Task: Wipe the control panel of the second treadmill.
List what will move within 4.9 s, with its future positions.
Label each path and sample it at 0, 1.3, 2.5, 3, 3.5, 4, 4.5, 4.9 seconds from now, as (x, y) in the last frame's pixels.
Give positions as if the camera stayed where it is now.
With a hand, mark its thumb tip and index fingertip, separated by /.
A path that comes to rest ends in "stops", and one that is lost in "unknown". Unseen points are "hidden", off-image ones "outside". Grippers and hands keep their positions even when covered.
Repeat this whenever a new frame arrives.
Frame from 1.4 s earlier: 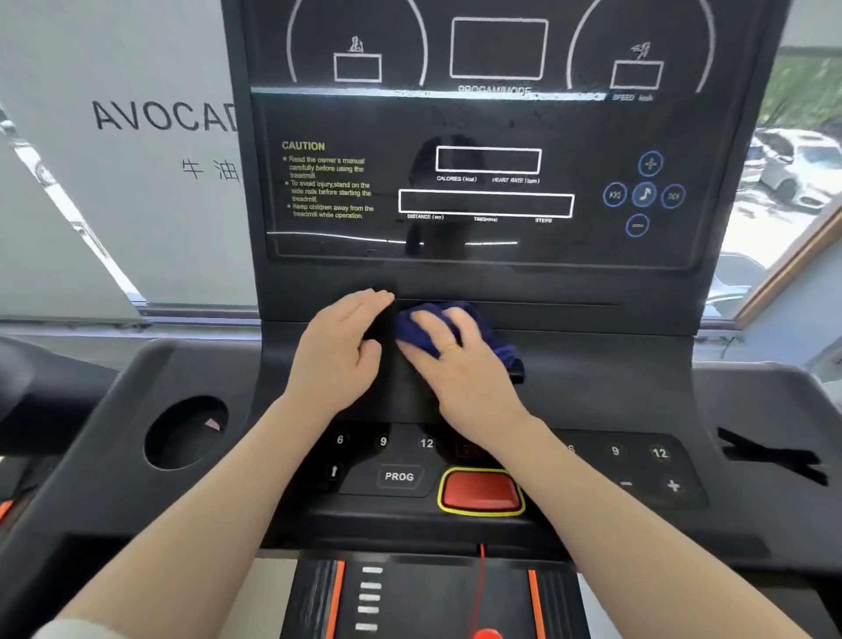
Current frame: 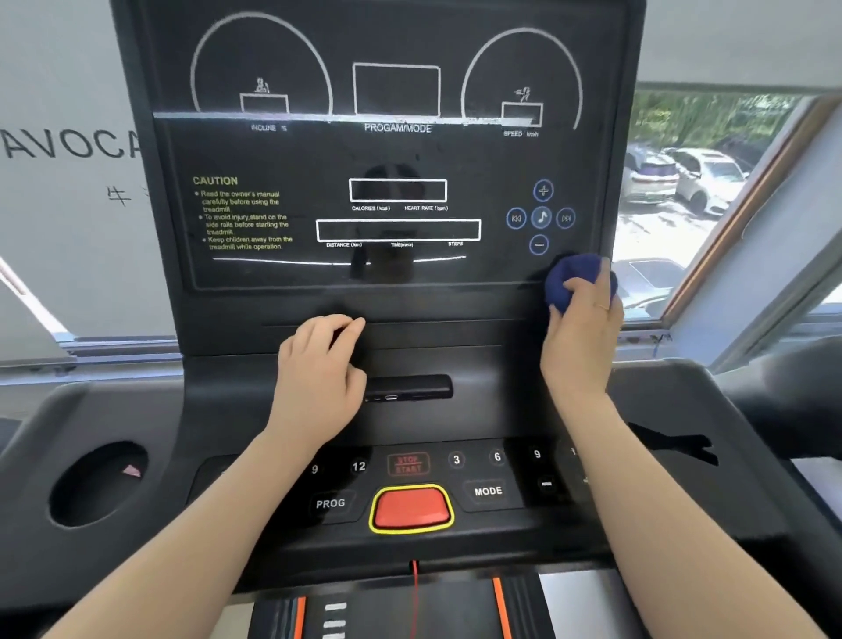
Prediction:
dark blue cleaning cloth: (579, 286) (208, 252) (198, 218) (189, 147) (192, 123) (198, 65) (266, 67) (293, 57)
left hand: (349, 364)/(357, 331) (149, 275)/(176, 245) (136, 203)/(153, 172) (164, 207)/(159, 161) (180, 191)/(142, 99) (176, 174)/(138, 96) (170, 170)/(135, 101) (169, 178)/(140, 111)
right hand: (560, 306)/(567, 284) (239, 285)/(185, 260) (224, 248)/(183, 230) (218, 184)/(170, 156) (222, 171)/(166, 126) (228, 117)/(169, 70) (278, 107)/(240, 71) (313, 99)/(276, 63)

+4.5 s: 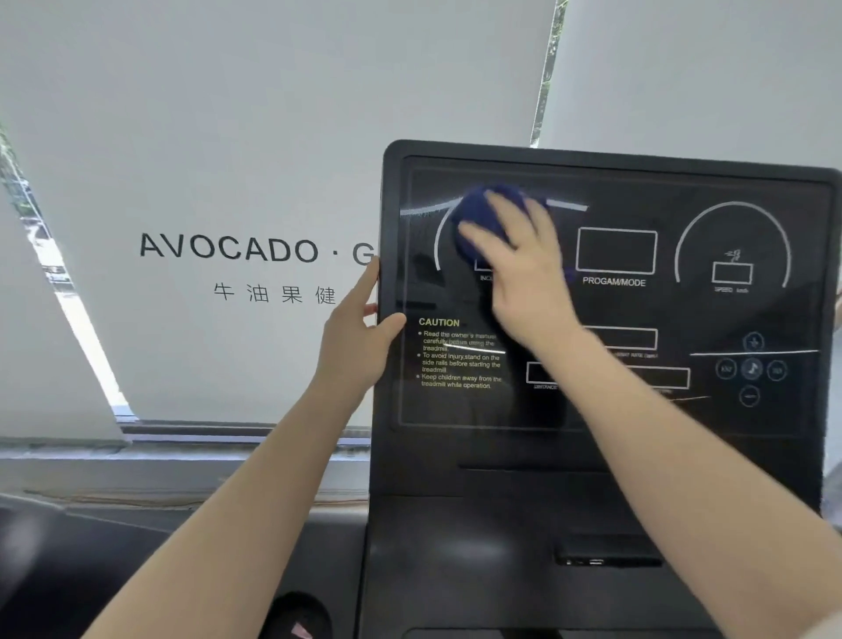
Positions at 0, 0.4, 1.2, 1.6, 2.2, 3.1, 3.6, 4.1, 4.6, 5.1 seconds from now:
dark blue cleaning cloth: (500, 227) (523, 219) (471, 189) (434, 252) (527, 215) (543, 287) (457, 287) (483, 205) (434, 246) (659, 205)
left hand: (395, 309)/(377, 250) (393, 316)/(380, 258) (385, 315)/(371, 266) (387, 317)/(372, 267) (420, 334)/(374, 280) (434, 326)/(374, 276) (399, 342)/(376, 278) (390, 337)/(376, 275) (399, 345)/(400, 313) (429, 346)/(385, 289)
right hand: (507, 259)/(470, 227) (535, 253)/(502, 221) (478, 241)/(450, 199) (433, 293)/(413, 259) (505, 250)/(500, 213) (577, 252)/(568, 245) (441, 302)/(464, 247) (463, 225)/(471, 177) (416, 277)/(412, 228) (625, 219)/(654, 182)

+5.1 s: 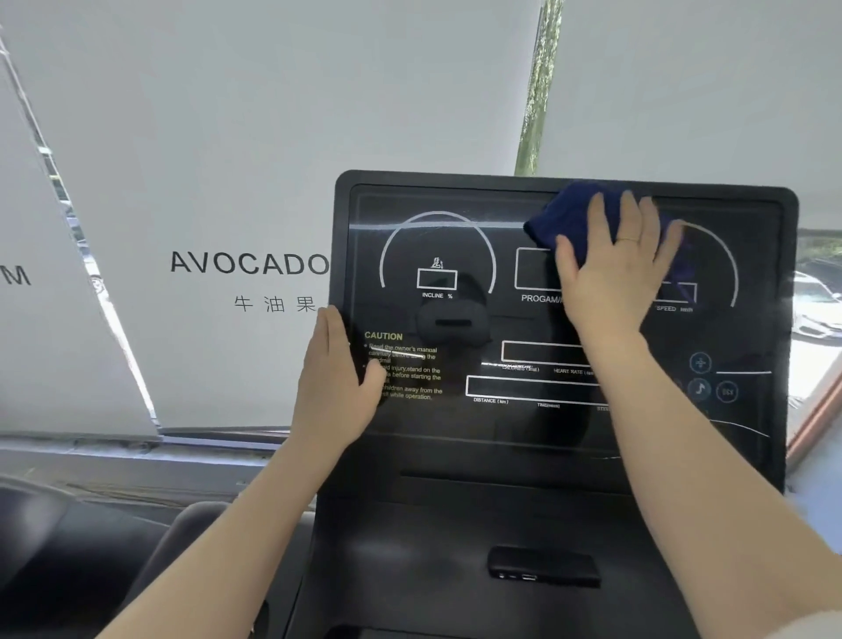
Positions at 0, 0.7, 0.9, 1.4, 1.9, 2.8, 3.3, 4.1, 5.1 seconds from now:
dark blue cleaning cloth: (599, 227) (503, 218) (463, 241) (615, 271) (442, 383) (505, 398) (462, 458) (478, 457) (674, 360)
left hand: (372, 357)/(336, 304) (351, 360)/(333, 303) (348, 363)/(334, 302) (354, 384)/(333, 318) (368, 386)/(332, 318) (423, 438)/(339, 371) (359, 462)/(320, 410) (382, 449)/(343, 396) (504, 491)/(450, 430)
right hand: (565, 240)/(596, 204) (485, 236)/(506, 192) (450, 269)/(456, 215) (594, 290)/(616, 247) (426, 405)/(416, 365) (498, 415)/(482, 382) (447, 484)/(426, 447) (465, 467)/(452, 448) (628, 390)/(626, 342)

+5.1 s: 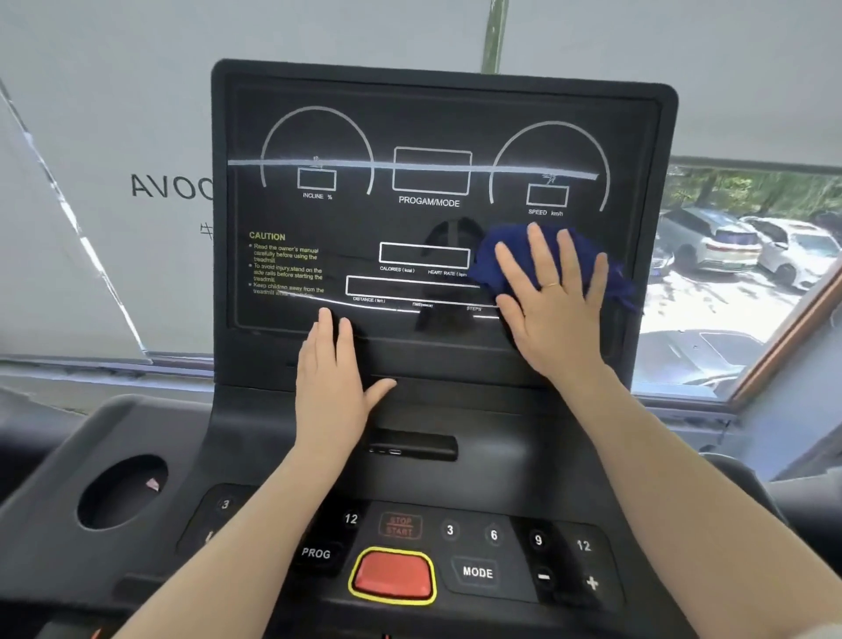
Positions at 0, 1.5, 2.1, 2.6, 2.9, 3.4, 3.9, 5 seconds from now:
dark blue cleaning cloth: (542, 264) (570, 173) (583, 109) (630, 111) (552, 167) (569, 216) (578, 269) (371, 345)
left hand: (388, 384)/(340, 329) (452, 296)/(397, 208) (456, 303)/(398, 215) (456, 304)/(400, 212) (455, 313)/(397, 227) (452, 307)/(398, 219) (453, 298)/(400, 214) (310, 312)/(275, 245)
right hand: (499, 291)/(503, 247) (533, 190)/(541, 141) (542, 125)/(542, 82) (592, 129)/(593, 88) (511, 198)/(499, 168) (536, 240)/(522, 207) (541, 293)/(528, 259) (338, 382)/(320, 352)

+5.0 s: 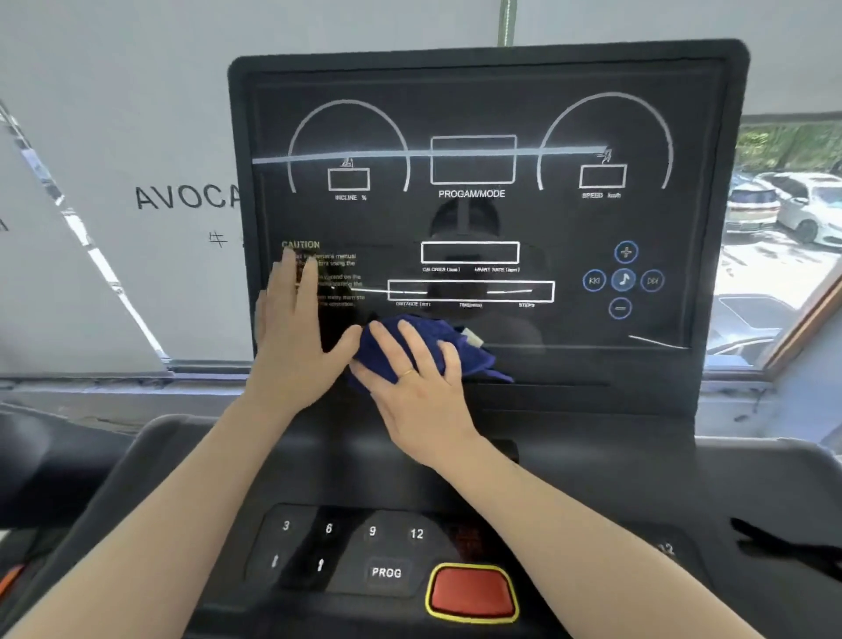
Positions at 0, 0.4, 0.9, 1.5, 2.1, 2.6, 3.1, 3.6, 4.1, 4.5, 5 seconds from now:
dark blue cleaning cloth: (414, 350) (546, 360) (382, 366) (442, 420) (438, 413) (634, 418) (498, 365) (649, 346) (606, 193) (601, 163) (692, 88)
left hand: (354, 323)/(310, 254) (343, 360)/(288, 308) (274, 369)/(281, 326) (289, 377)/(281, 328) (346, 393)/(332, 337) (432, 436)/(434, 384) (418, 428)/(422, 381) (484, 378)/(448, 339) (499, 331)/(449, 232) (503, 331)/(453, 231) (507, 325)/(455, 226)
right hand: (384, 392)/(363, 361) (534, 378)/(505, 356) (358, 402)/(336, 354) (441, 453)/(412, 437) (429, 451)/(404, 434) (635, 440)/(605, 403) (471, 388)/(443, 361) (614, 359)/(598, 322) (563, 214)/(546, 181) (565, 187)/(547, 150) (664, 111)/(635, 80)

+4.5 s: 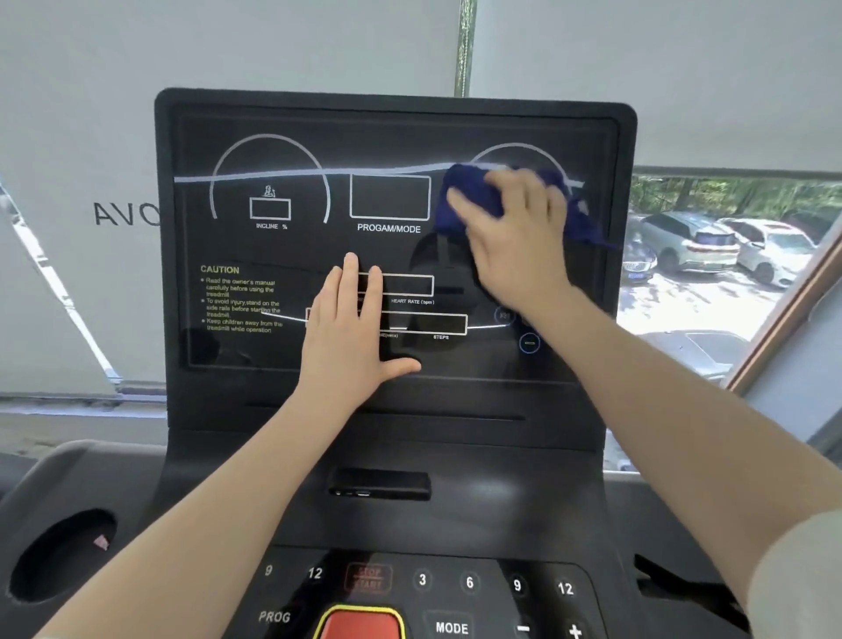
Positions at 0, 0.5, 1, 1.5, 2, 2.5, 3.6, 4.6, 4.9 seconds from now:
dark blue cleaning cloth: (510, 206) (590, 142) (548, 210) (581, 163) (581, 395) (449, 561) (177, 550) (299, 525) outside
left hand: (420, 362)/(371, 262) (423, 356)/(372, 257) (422, 361)/(372, 262) (414, 370)/(365, 276) (416, 356)/(364, 265) (391, 454)/(414, 450) (105, 626)/(135, 532) stops
right hand: (479, 226)/(462, 191) (568, 161)/(542, 132) (516, 229)/(508, 175) (552, 182)/(536, 145) (566, 413)/(539, 383) (454, 501)/(431, 483) (106, 564)/(145, 496) (260, 539)/(273, 475) outside/(151, 566)

